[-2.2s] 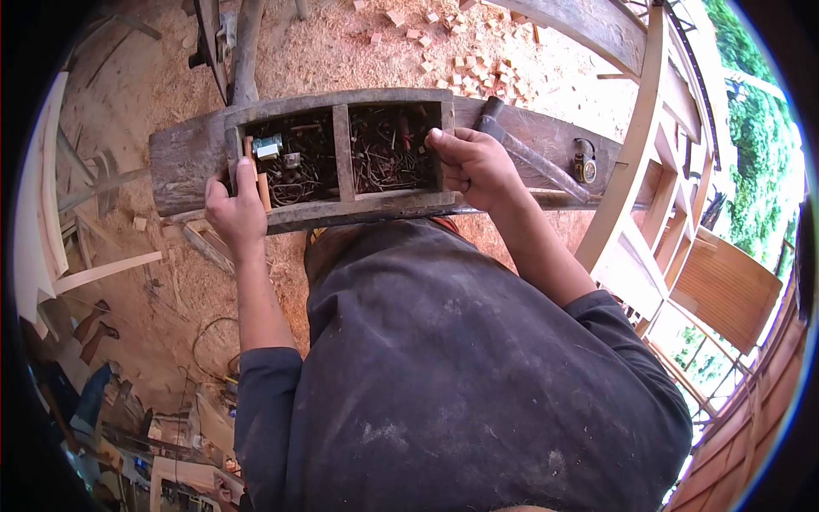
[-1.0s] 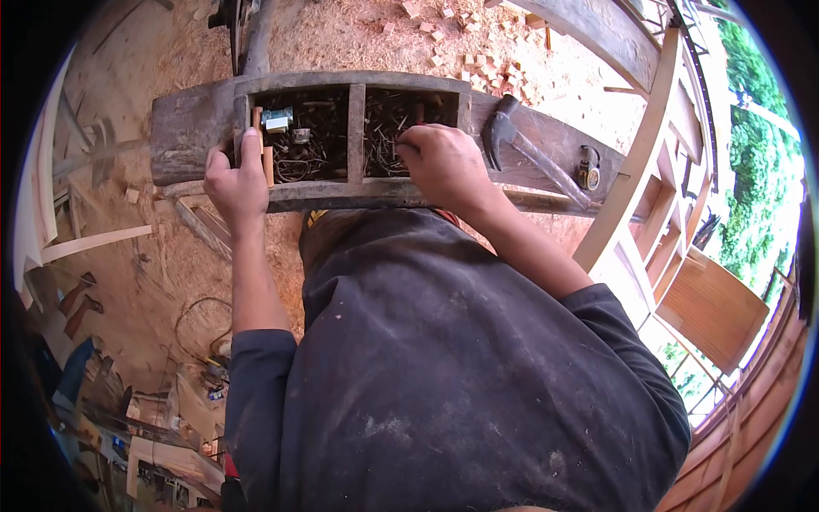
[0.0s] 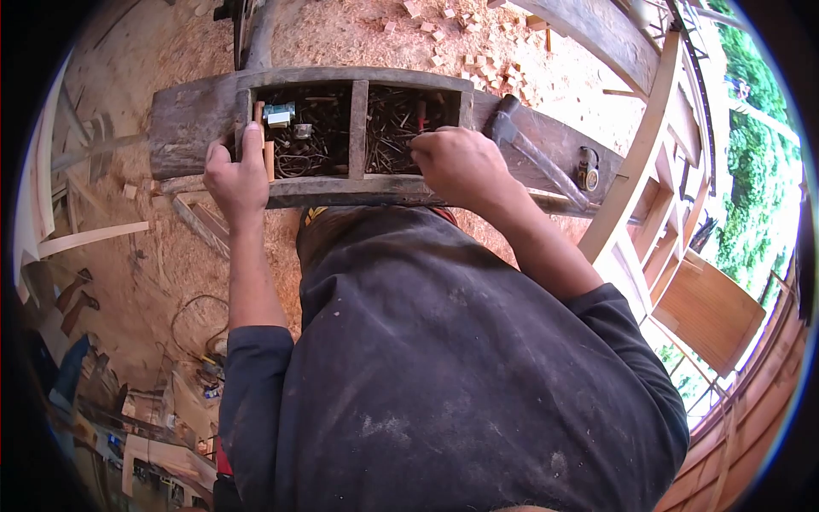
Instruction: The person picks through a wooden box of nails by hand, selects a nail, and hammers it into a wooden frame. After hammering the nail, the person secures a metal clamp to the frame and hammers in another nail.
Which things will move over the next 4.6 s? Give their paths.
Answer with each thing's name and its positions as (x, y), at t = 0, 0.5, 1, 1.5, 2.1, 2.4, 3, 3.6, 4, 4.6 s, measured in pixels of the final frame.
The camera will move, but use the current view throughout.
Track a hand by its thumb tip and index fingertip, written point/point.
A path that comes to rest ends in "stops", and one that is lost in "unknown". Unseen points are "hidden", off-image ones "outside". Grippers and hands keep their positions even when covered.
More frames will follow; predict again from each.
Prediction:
right hand: (420, 152)/(422, 156) (432, 149)/(416, 139) (417, 156)/(418, 148) (418, 153)/(422, 154) (457, 160)/(441, 152) (466, 138)/(439, 130) (424, 152)/(419, 152) (425, 144)/(425, 140) (444, 147)/(442, 137) (402, 162)/(392, 154)

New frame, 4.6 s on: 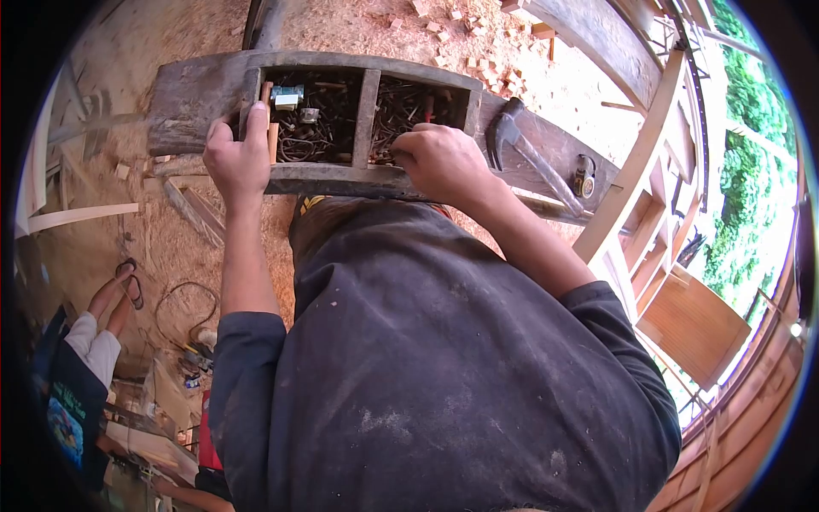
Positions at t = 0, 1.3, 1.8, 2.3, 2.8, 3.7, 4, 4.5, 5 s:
right hand: (407, 155)/(397, 146) (449, 146)/(434, 129) (438, 137)/(442, 140) (460, 115)/(446, 126) (416, 145)/(402, 139) (419, 151)/(405, 144) (407, 149)/(395, 144) (420, 148)/(412, 148) (418, 151)/(417, 148)

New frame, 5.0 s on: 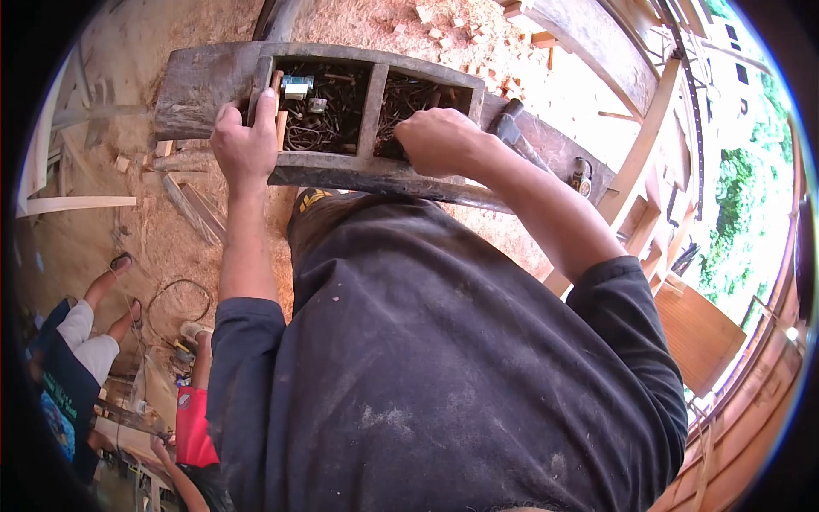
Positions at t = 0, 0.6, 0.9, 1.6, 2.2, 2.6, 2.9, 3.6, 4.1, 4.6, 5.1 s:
right hand: (422, 146)/(421, 143) (457, 120)/(453, 125) (465, 123)/(457, 125) (420, 119)/(420, 111) (420, 111)/(421, 102) (487, 87)/(428, 98) (469, 108)/(441, 104) (441, 146)/(407, 115) (454, 135)/(441, 123) (433, 140)/(431, 124) (435, 124)/(428, 98)

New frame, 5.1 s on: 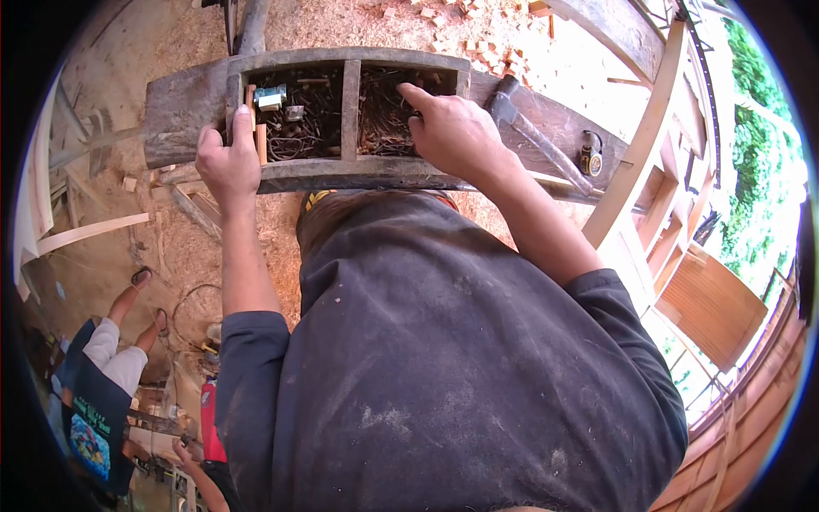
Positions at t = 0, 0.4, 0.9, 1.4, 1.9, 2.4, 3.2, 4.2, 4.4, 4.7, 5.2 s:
right hand: (418, 115)/(409, 88) (418, 116)/(420, 109) (405, 112)/(409, 117) (397, 109)/(399, 114) (425, 109)/(419, 118) (398, 124)/(395, 111) (421, 126)/(416, 117) (433, 110)/(434, 103) (429, 118)/(430, 102) (412, 118)/(417, 94) (389, 97)/(391, 95)

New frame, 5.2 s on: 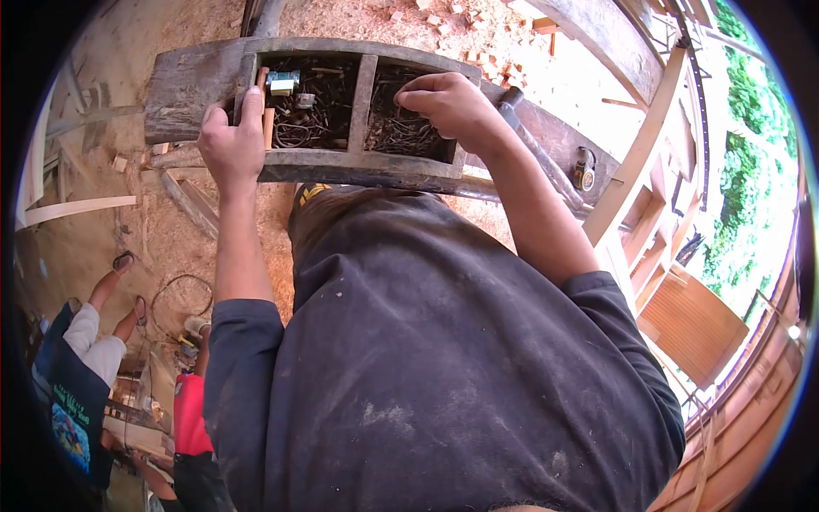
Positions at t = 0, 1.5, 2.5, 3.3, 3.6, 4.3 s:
right hand: (402, 95)/(402, 94) (435, 116)/(423, 114) (426, 138)/(399, 102) (428, 124)/(408, 86) (429, 126)/(407, 87) (429, 135)/(405, 101)

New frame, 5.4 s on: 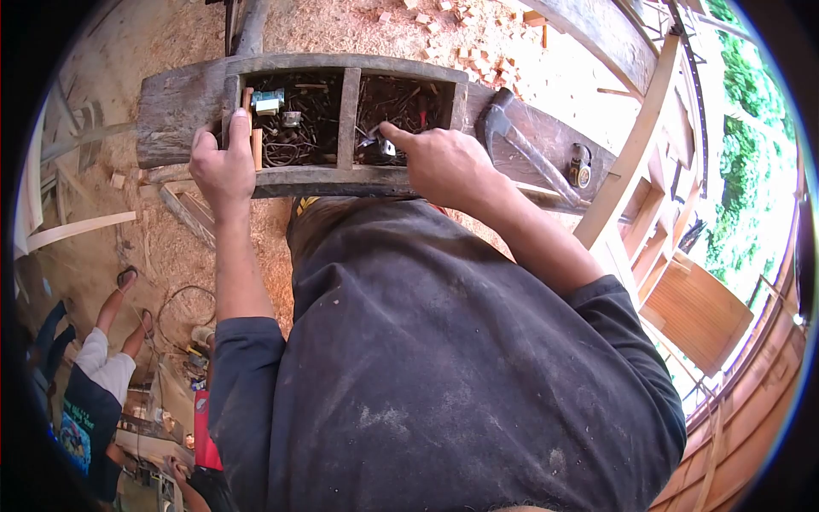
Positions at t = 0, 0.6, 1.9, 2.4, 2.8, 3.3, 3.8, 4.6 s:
rusty nail: hidden hidden (443, 104) (446, 120) (438, 121) hidden hidden hidden
right hand: (422, 155)/(392, 128) (419, 151)/(399, 124) (449, 95)/(436, 99) (451, 115)/(439, 116) (435, 123)/(420, 132) (420, 141)/(400, 111) (411, 114)/(421, 111) (399, 114)/(407, 112)

